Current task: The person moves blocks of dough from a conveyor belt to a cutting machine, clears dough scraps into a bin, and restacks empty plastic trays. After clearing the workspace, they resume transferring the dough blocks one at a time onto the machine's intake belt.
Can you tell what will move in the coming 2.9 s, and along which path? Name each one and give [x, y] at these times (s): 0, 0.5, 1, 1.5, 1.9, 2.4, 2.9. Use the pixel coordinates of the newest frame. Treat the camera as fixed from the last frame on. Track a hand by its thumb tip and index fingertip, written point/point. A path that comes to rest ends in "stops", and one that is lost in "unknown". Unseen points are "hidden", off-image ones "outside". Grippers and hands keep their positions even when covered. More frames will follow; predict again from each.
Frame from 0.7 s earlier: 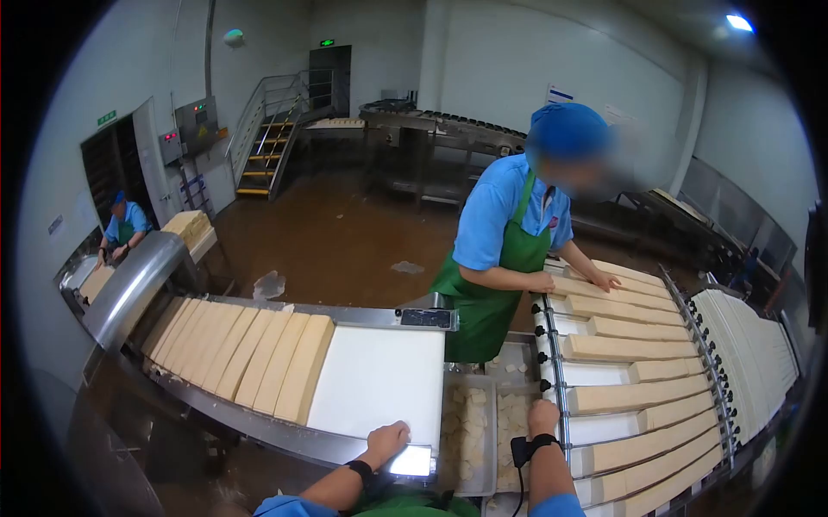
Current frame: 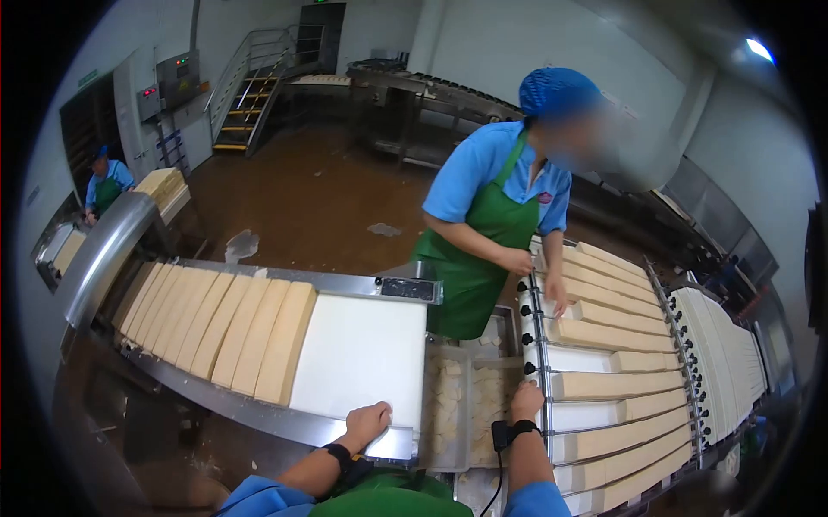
long pale dough block: [286, 343] [286, 343] [286, 343] [286, 343] [286, 343] [286, 343] [312, 323]
left hand: [387, 412]/[387, 411] [384, 412]/[386, 411] [383, 414]/[384, 413] [417, 388]/[436, 357] [278, 345]/[266, 328] [309, 401]/[277, 381] [317, 400]/[295, 373]
right hand: [524, 387]/[523, 391] [522, 388]/[521, 390] [521, 390]/[519, 393] [448, 382]/[459, 336] [549, 353]/[555, 348] [343, 331]/[359, 312] [329, 304]/[347, 290]

